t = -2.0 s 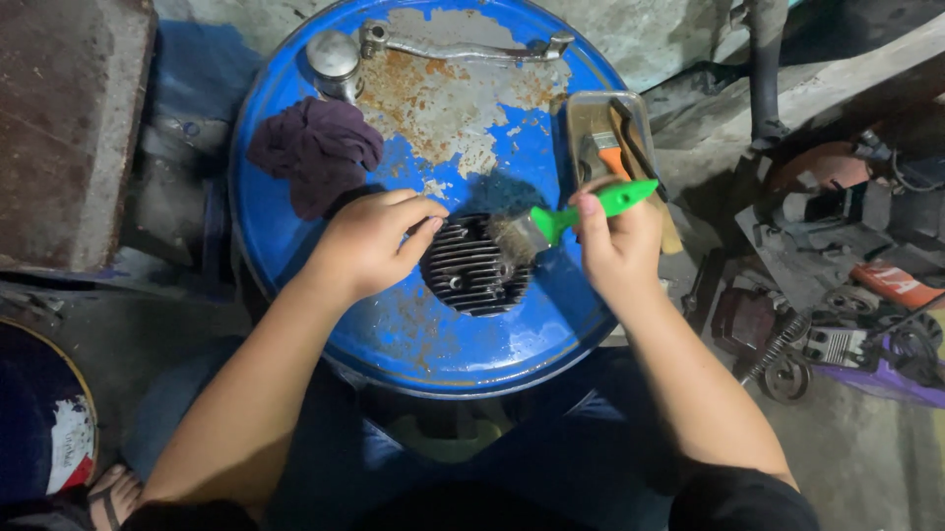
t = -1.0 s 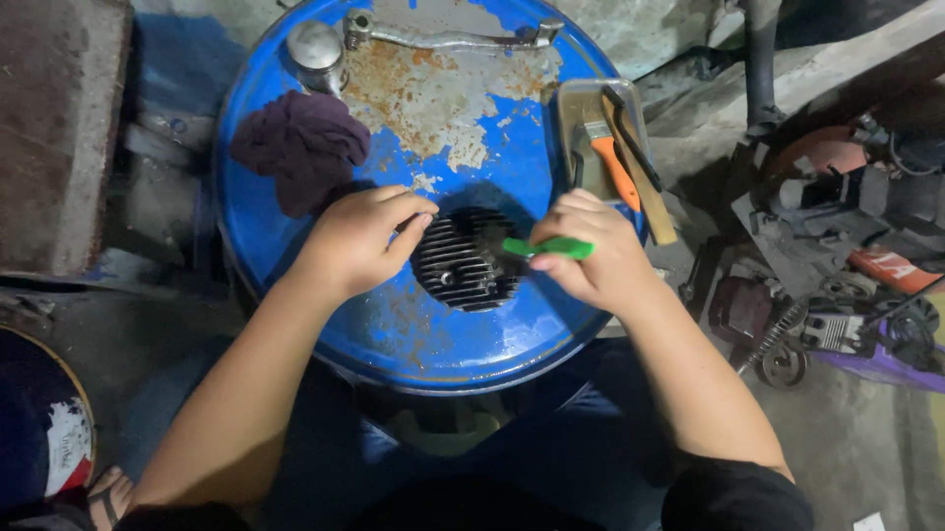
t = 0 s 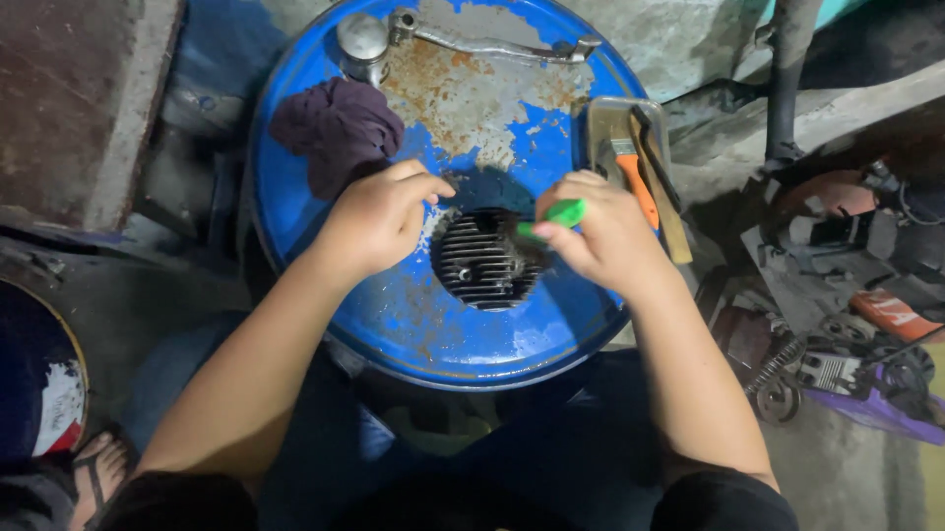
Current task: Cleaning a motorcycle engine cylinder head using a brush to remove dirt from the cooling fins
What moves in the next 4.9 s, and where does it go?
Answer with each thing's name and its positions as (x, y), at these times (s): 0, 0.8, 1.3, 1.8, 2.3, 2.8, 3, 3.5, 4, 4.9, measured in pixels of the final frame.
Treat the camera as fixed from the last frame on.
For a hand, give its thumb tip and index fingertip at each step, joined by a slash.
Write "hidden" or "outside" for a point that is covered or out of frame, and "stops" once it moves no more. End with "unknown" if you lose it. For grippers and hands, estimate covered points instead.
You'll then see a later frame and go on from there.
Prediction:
green-handled paintbrush: (546, 223) (508, 232) (514, 229) (530, 213) (566, 180) (581, 183) (586, 185) (613, 177) (652, 162) (796, 166)
left hand: (411, 190)/(450, 193) (422, 198)/(448, 197) (424, 205)/(447, 202) (427, 205)/(451, 203) (425, 206)/(450, 201) (427, 202)/(451, 195) (426, 202)/(451, 196) (427, 202)/(450, 195) (428, 201)/(453, 197) (418, 214)/(452, 203)
right hand: (536, 227)/(533, 218) (505, 234)/(506, 232) (515, 226)/(522, 231) (535, 205)/(536, 210) (570, 157)/(560, 159) (592, 160)/(576, 167) (586, 164)/(577, 171) (631, 150)/(619, 156) (661, 147)/(667, 156) (845, 184)/(821, 167)

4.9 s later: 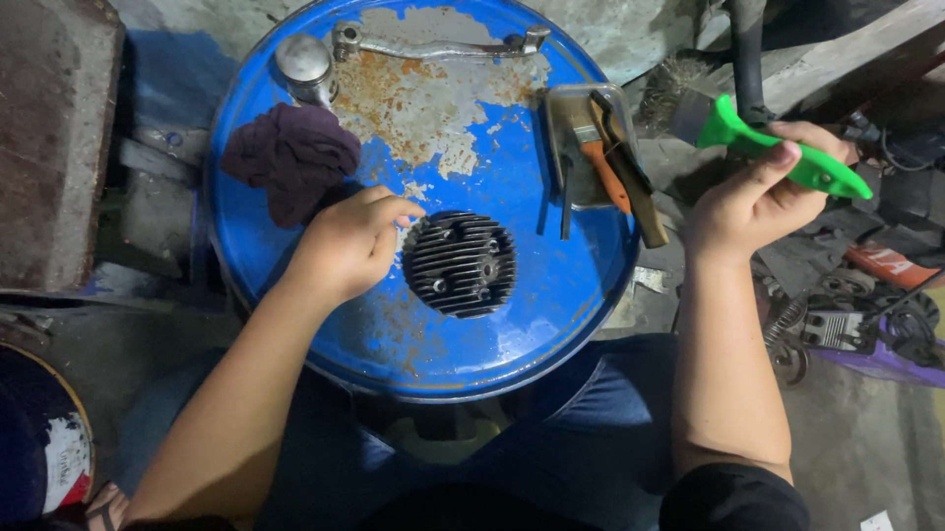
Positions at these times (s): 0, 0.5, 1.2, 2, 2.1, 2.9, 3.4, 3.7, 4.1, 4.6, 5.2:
green-handled paintbrush: (750, 139) (748, 138) (674, 141) (608, 164) (575, 186) (558, 206) (434, 209) (344, 218) (315, 293) (353, 266) (403, 266)
left hand: (383, 230)/(418, 214) (384, 232)/(420, 217) (392, 226)/(418, 221) (391, 226)/(420, 220) (394, 224)/(417, 219) (391, 225)/(417, 216) (344, 195)/(386, 195) (241, 174)/(269, 135) (229, 156)/(234, 124) (240, 157)/(248, 137) (248, 147)/(272, 142)
right hand: (799, 153)/(777, 136) (794, 159)/(773, 138) (718, 133)/(698, 135) (637, 144)/(619, 149) (595, 178)/(582, 173) (556, 194)/(553, 198) (410, 223)/(433, 213) (329, 244)/(344, 220) (312, 313)/(327, 280) (339, 302)/(344, 263) (379, 314)/(398, 288)

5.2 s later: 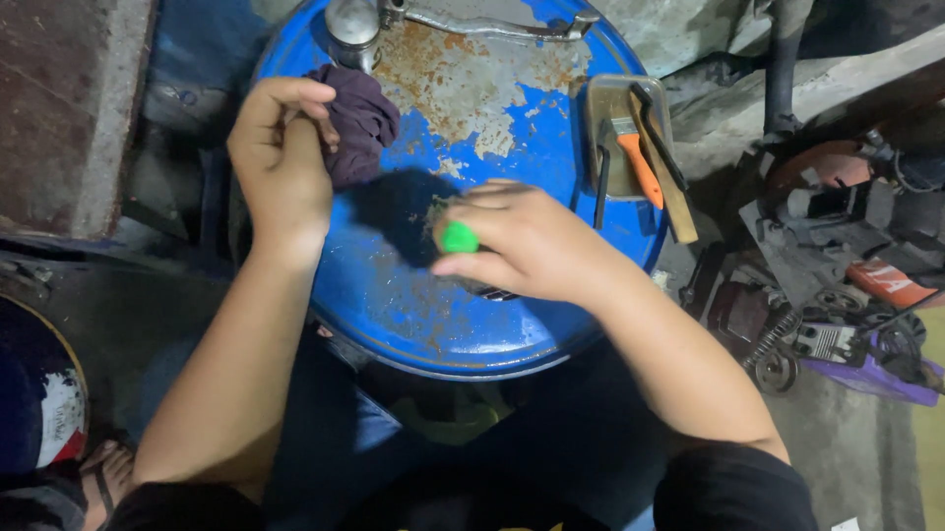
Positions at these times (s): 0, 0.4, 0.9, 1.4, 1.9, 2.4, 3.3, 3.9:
green-handled paintbrush: (458, 236) (540, 273) (579, 267) (722, 138) (679, 151) (650, 147) stops
small black wire brush: (604, 174) (604, 174) (604, 174) (604, 174) (604, 174) (604, 174) (650, 171) (682, 169)
black finned cylinder head: (490, 289) (490, 289) (505, 246) (516, 243) stops
left hand: (300, 105)/(327, 102) (413, 151)/(437, 144) (487, 267)/(498, 230) (484, 269)/(498, 233) (475, 257)/(490, 231) (481, 246)/(491, 223) (486, 241)/(489, 221) (488, 241)/(493, 224)
right hand: (432, 282)/(448, 258) (511, 303)/(521, 283) (565, 273)/(562, 273) (740, 128)/(723, 138) (682, 147)/(676, 156) (624, 183)/(633, 156) (634, 199)/(639, 190) (661, 183)/(660, 171)

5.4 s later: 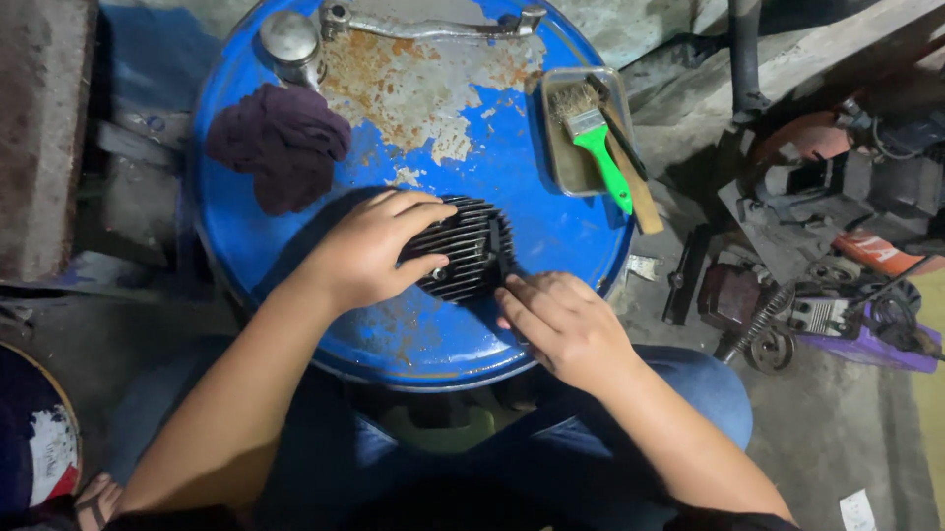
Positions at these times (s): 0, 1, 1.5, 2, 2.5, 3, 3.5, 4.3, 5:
right hand: (516, 336)/(493, 293) (524, 301)/(514, 278) (515, 325)/(512, 307) (512, 313)/(501, 286) (520, 312)/(506, 289) (517, 318)/(509, 300) (524, 303)/(512, 281) (528, 311)/(514, 288) (533, 318)/(512, 290)

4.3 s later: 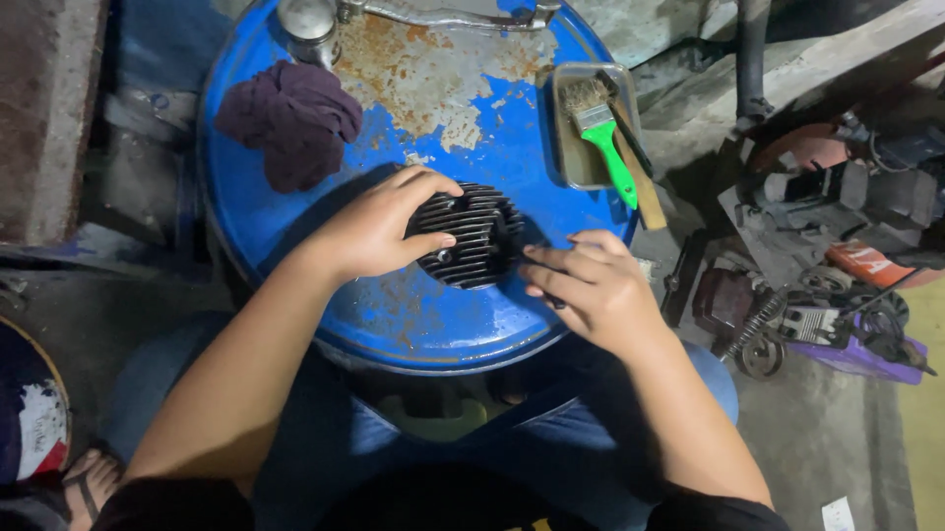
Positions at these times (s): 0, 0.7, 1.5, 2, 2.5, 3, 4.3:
left hand: (448, 240)/(460, 192) (448, 239)/(461, 192) (448, 240)/(460, 190) (450, 242)/(459, 181) stops
right hand: (534, 296)/(520, 274) (540, 303)/(519, 275) (524, 307)/(508, 286) (535, 294)/(515, 274) (534, 308)/(521, 289) (533, 298)/(515, 278) (512, 283)/(512, 264)

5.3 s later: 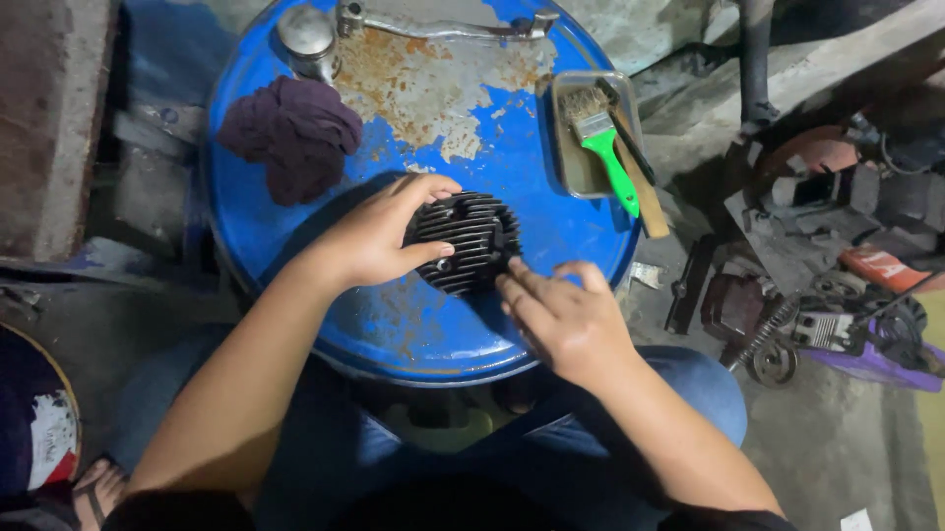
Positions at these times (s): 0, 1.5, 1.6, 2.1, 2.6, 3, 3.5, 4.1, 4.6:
small black wire brush: (505, 252) (507, 246) (508, 250) (507, 244) (515, 245) (515, 256) (511, 255) (509, 272) (524, 260)
right hand: (502, 304)/(499, 284) (522, 293)/(514, 275) (526, 301)/(517, 283) (524, 292)/(515, 276) (540, 282)/(526, 272) (527, 297)/(520, 284) (522, 294)/(523, 289) (516, 319)/(521, 309) (533, 291)/(537, 282)

